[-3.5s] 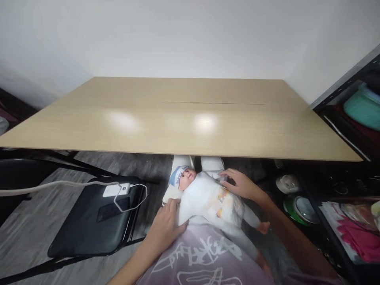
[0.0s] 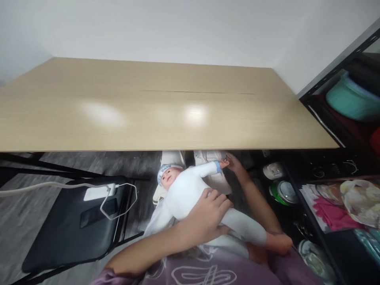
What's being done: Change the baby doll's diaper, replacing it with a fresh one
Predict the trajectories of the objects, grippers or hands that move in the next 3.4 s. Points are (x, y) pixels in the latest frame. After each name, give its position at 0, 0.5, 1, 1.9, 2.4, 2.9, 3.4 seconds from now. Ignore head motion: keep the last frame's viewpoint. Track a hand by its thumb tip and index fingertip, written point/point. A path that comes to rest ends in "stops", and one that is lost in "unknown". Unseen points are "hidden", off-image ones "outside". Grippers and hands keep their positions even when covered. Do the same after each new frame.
baby doll in white outfit and blue-white cap: (190, 194) (189, 194) (189, 194) (186, 213) (211, 169) (208, 153) (196, 119)
left hand: (231, 231)/(230, 209) (231, 230)/(230, 210) (231, 230)/(231, 208) (165, 223)/(153, 214) (177, 172)/(174, 157) (170, 151)/(167, 140) (169, 119)/(162, 117)
right hand: (223, 148)/(221, 153) (218, 171)/(218, 165) (214, 174)/(213, 160) (198, 188)/(193, 180) (236, 154)/(235, 149) (238, 146)/(239, 141) (219, 120)/(225, 120)

